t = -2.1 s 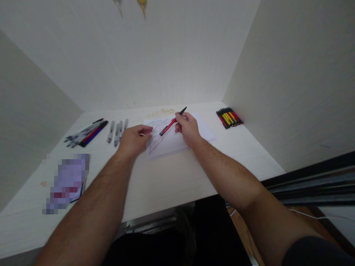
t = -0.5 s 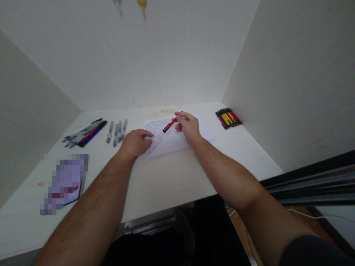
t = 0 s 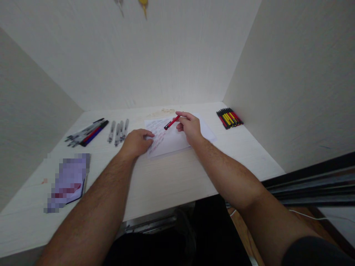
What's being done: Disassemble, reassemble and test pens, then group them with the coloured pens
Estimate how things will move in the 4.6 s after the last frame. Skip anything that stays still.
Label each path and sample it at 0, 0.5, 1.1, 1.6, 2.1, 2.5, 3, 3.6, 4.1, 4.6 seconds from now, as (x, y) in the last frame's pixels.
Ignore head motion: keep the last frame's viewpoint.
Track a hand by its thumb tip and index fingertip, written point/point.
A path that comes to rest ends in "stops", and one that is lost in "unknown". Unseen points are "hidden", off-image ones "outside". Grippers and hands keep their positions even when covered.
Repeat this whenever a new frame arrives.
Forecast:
red pen with black grip: (175, 120) (181, 117) (189, 116) (186, 116) (187, 118) (186, 118) (179, 125) stops
right hand: (180, 118)/(177, 113) (176, 120)/(179, 115) (180, 119)/(180, 116) (178, 118)/(177, 117) (178, 118)/(178, 119) (177, 119)/(178, 121) (171, 130)/(172, 132) stops

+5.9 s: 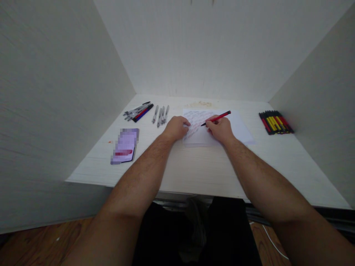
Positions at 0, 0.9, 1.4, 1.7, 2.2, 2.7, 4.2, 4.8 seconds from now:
right hand: (207, 122)/(206, 124) (207, 123)/(206, 124) (211, 121)/(209, 124) (208, 122)/(207, 124) (210, 121)/(208, 123) (208, 122)/(206, 125) (212, 118)/(210, 118) (213, 114)/(211, 109)

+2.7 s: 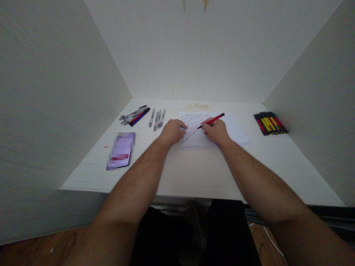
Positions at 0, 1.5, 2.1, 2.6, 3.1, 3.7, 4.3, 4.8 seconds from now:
red pen with black grip: (211, 121) (215, 118) (212, 119) (209, 121) (205, 116) stops
left hand: (184, 132)/(187, 129) (183, 132)/(186, 129) (183, 131)/(186, 129) (183, 131)/(186, 128) (188, 122)/(189, 120) (191, 124)/(190, 122) (193, 126)/(192, 123) (193, 126)/(192, 124)
right hand: (204, 125)/(203, 127) (208, 120)/(207, 120) (209, 116)/(207, 111) (210, 117)/(215, 112) (214, 112)/(214, 112) (215, 112)/(214, 112) (214, 112)/(213, 112) (212, 112)/(211, 114)

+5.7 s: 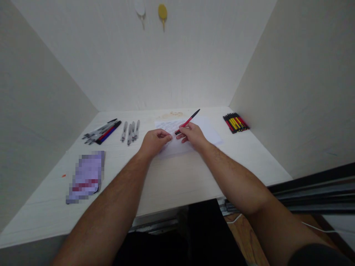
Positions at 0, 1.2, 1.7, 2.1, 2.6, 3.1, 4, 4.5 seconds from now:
red pen with black grip: (188, 121) (191, 117) (226, 113) (234, 115) (234, 119) (229, 125) stops
left hand: (173, 137)/(171, 138) (166, 141)/(166, 139) stops
right hand: (177, 127)/(180, 128) (189, 126)/(189, 125) (227, 121)/(228, 122) (238, 124)/(238, 125) (238, 127)/(239, 128) (237, 128)/(237, 127) stops

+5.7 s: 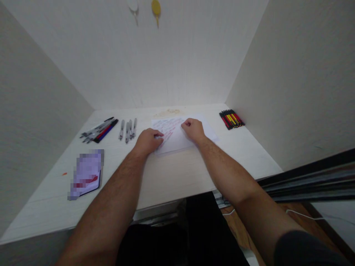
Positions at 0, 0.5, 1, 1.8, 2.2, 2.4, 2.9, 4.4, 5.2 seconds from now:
blue pen with black grip: (108, 131) (108, 131) (108, 131) (108, 131) (112, 130) (113, 130) (117, 129) (94, 137) (168, 129)
bunch of grey, black and red pens: (99, 130) (99, 130) (99, 130) (101, 130) (108, 129) (112, 128) (112, 128) (108, 131) (108, 131)
left hand: (162, 139)/(163, 135) (161, 141)/(163, 137) (147, 129)/(147, 127) (112, 135)/(101, 129) (118, 133)/(106, 127) (120, 132)/(112, 129) (114, 130)/(108, 129) (96, 141)/(103, 144) (162, 134)/(162, 133)
right hand: (183, 123)/(183, 126) (181, 127)/(180, 129) (181, 129)/(181, 130) (180, 129)/(180, 130) (180, 129)/(180, 131) (180, 129)/(180, 130) (180, 129)/(180, 131) (180, 129)/(180, 131) (176, 122)/(178, 124)

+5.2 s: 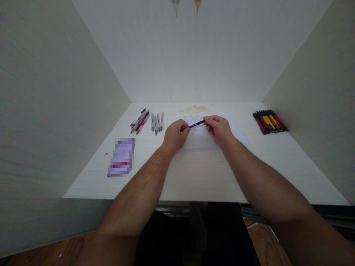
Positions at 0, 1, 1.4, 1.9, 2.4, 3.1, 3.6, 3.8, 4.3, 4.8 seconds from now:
right hand: (204, 118)/(205, 121) (207, 114)/(209, 121) (207, 114)/(210, 121) (207, 114)/(210, 120) (207, 118)/(208, 116) (205, 115)/(209, 122) (205, 117)/(208, 118) (205, 119)/(207, 116) (205, 121)/(207, 113) (201, 118)/(208, 124)

